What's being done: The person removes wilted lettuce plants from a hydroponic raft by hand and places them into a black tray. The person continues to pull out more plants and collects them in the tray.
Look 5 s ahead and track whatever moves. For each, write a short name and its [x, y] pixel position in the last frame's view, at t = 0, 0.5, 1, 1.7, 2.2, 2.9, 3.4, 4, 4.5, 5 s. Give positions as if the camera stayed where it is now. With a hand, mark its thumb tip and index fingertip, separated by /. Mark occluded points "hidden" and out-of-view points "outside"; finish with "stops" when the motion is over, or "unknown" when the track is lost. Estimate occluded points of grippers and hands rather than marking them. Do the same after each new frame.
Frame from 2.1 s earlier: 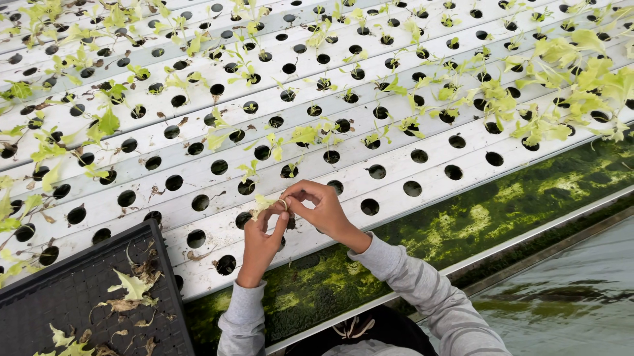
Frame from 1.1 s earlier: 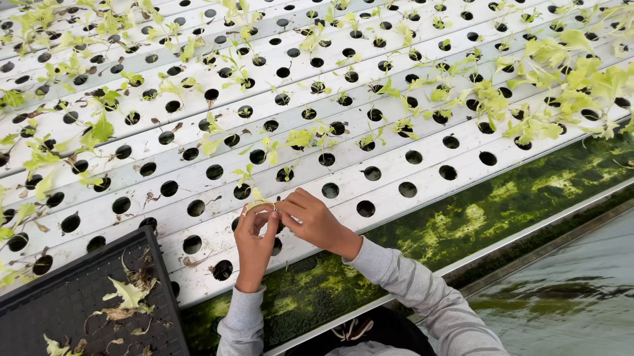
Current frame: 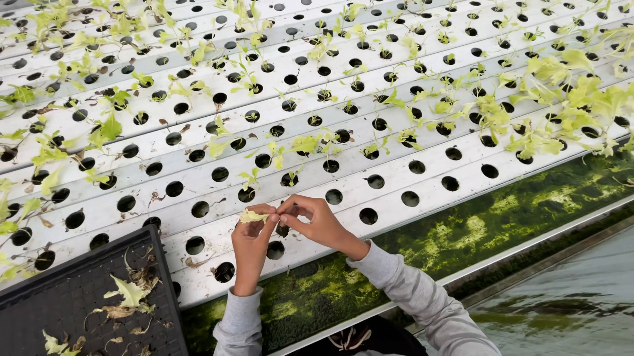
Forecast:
small pale lettuce seedling: [263, 217] [263, 218] [259, 219] [262, 220] [262, 220] [259, 219] [257, 219] [266, 221] [255, 212] [243, 214]
left hand: [278, 215]/[275, 213] [276, 219]/[272, 219] [274, 215]/[272, 215] [274, 216]/[273, 217] [274, 215]/[273, 217] [269, 215]/[270, 214] [268, 213]/[266, 215] [276, 230]/[273, 230] [273, 211]/[273, 208] [258, 214]/[261, 211]
right hand: [280, 217]/[276, 214] [278, 217]/[277, 213] [278, 220]/[274, 217] [282, 216]/[274, 217] [281, 217]/[274, 216] [285, 212]/[272, 215] [278, 218]/[273, 217] [286, 211]/[281, 217] [287, 203]/[280, 201] outside

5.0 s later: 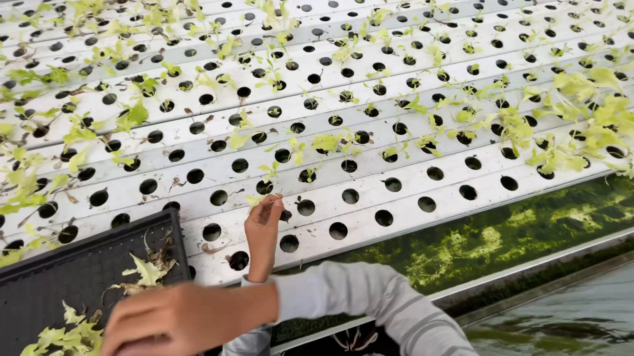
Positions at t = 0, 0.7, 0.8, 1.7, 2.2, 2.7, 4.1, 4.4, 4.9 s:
small pale lettuce seedling: [263, 202] [244, 202] [237, 201] [298, 182] [231, 147] [232, 149] [236, 163] stops
left hand: [278, 203]/[281, 201] [262, 202]/[262, 198] [257, 207]/[258, 205] [237, 197]/[232, 186] [192, 205]/[196, 192] [195, 204]/[199, 194] [226, 200]/[234, 193] [233, 198]/[243, 190] [256, 213]/[258, 205]
right hand: outside [198, 330]/[166, 311] [222, 265]/[205, 240] [304, 177]/[303, 171] [236, 145]/[234, 142] [236, 152]/[235, 150] [347, 177]/[344, 174] [349, 174]/[352, 196] [261, 203]/[258, 203]

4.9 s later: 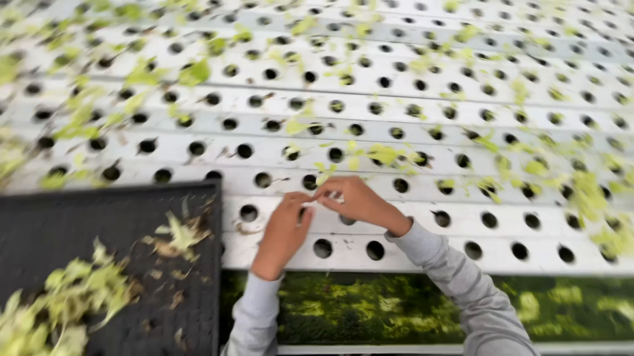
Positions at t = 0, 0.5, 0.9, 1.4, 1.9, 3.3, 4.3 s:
tiny lettuce seedling with dark plug: hidden hidden hidden hidden [220, 81] [285, 67] [301, 89]
left hand: [311, 209]/[315, 201] [193, 277]/[187, 257] [139, 255]/[135, 233] [188, 179]/[181, 179] [190, 107]/[191, 107] [180, 99]/[185, 95] [181, 99]/[187, 96]
right hand: [320, 201]/[316, 199] [181, 227]/[161, 220] [235, 112]/[222, 107] [206, 99]/[211, 95] [217, 89]/[218, 91] [290, 70]/[292, 68] [303, 89]/[303, 87]

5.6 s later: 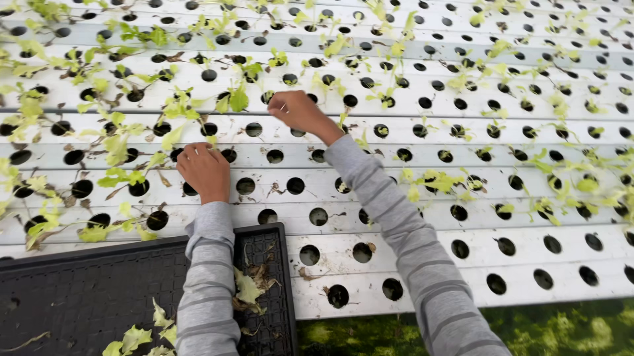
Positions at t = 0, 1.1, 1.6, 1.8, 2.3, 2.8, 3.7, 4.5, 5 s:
leafy lettuce seedling with dark plug: [191, 114] [191, 117] [213, 118] [226, 120] [233, 122] [218, 127] [216, 127] [210, 125] [223, 124]
left hand: [207, 151]/[207, 150] [202, 151]/[203, 145] [235, 139]/[228, 129] [247, 139]/[237, 128] [245, 139]/[244, 136] [232, 139]/[232, 137] [223, 144]/[230, 138] [220, 140]/[223, 135] [232, 144]/[235, 137]
right hand: [270, 114]/[269, 109] [205, 116]/[206, 110] [231, 129]/[228, 119] [241, 129]/[237, 119] [245, 132]/[246, 132] [251, 138]/[255, 135] [270, 249]/[250, 240] [277, 242]/[258, 252] [236, 146]/[241, 127]

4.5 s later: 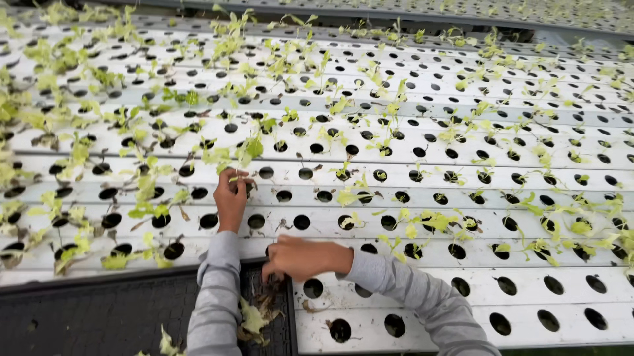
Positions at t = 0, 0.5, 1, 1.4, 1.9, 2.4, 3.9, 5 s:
leafy lettuce seedling with dark plug: [232, 166] [245, 165] [250, 169] [252, 174] [246, 168] [241, 168] [267, 177] [314, 187]
left hand: [239, 179]/[241, 175] [249, 183]/[251, 177] [250, 184]/[254, 178] [257, 188]/[260, 185] [247, 183]/[251, 178] [244, 182]/[248, 177] [276, 189]/[275, 183] [242, 183]/[247, 178]
right hand: [284, 272]/[265, 281] [251, 185]/[257, 170] [265, 184]/[259, 185] [271, 177]/[265, 186] [260, 218]/[257, 214] [274, 315]/[260, 305] [273, 184]/[274, 178] [323, 187]/[322, 188]

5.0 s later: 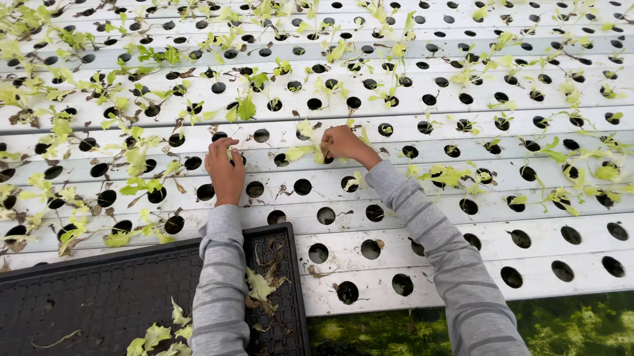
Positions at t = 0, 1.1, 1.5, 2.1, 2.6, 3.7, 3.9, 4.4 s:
leafy lettuce seedling with dark plug: [311, 147] [300, 145] stops
lettuce seedling with long stem and dark plug: [177, 134] [177, 134] [177, 134] [177, 134] [161, 140] [189, 127] [210, 144] [229, 134]
left hand: [233, 149]/[237, 143] [219, 160]/[214, 159] [213, 168]/[207, 160] [216, 166]/[211, 158] [230, 157]/[220, 148] [215, 148]/[200, 140] [235, 148]/[218, 139] [239, 147]/[235, 139]
right hand: [323, 146]/[322, 147] [241, 137]/[235, 138] [168, 149]/[157, 149] [171, 139]/[168, 143] [181, 139]/[174, 137] [207, 113]/[197, 118] [230, 135]/[218, 137] [240, 146]/[238, 135]

